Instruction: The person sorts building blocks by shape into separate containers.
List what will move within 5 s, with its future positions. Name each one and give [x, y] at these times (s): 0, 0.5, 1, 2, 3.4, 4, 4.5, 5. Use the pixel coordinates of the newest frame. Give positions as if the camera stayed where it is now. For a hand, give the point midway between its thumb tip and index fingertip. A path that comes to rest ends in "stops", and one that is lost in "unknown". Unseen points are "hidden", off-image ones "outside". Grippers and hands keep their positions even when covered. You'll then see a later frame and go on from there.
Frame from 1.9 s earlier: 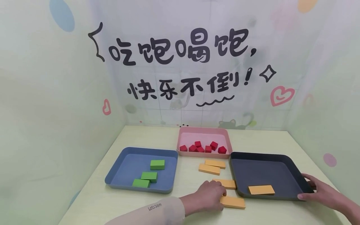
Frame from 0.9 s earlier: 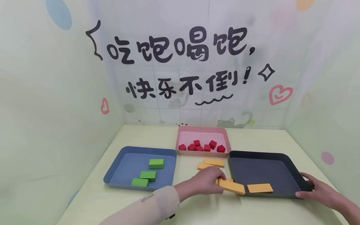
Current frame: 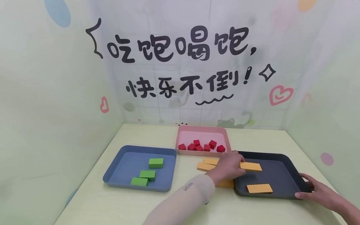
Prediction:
yellow rectangular block: [249, 166] [257, 173] [255, 180] stops
yellow rectangular block: [224, 184] [224, 184] [224, 184] [224, 184] [223, 182] [221, 180] [222, 167] [239, 160]
left hand: [239, 168] [246, 173] [242, 170] [216, 166] [210, 182] [208, 179] [210, 169] [226, 162]

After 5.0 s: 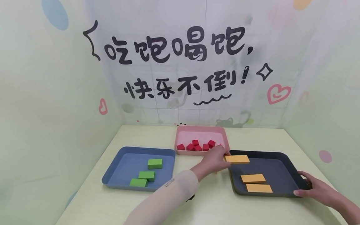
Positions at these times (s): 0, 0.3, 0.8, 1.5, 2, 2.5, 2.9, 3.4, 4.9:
yellow rectangular block: [237, 159] [244, 158] [249, 162] [243, 167] stops
yellow rectangular block: [206, 167] [206, 167] [206, 167] [206, 167] [206, 167] [206, 167] [208, 167] [208, 169] [232, 155]
left hand: [224, 162] [232, 161] [238, 164] [230, 159] [213, 158] [201, 164] [197, 166] [196, 168] [220, 158]

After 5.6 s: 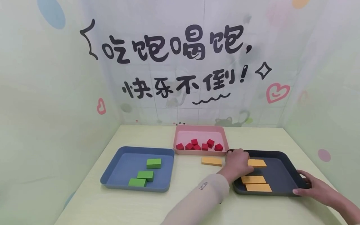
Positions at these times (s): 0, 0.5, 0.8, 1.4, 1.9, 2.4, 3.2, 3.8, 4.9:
yellow rectangular block: [212, 161] [212, 161] [212, 161] [212, 161] [212, 161] [212, 162] [224, 154] [243, 163] [244, 161]
left hand: [244, 166] [243, 160] [229, 155] [209, 157] [203, 160] [201, 164] [213, 158] [232, 167] [233, 166]

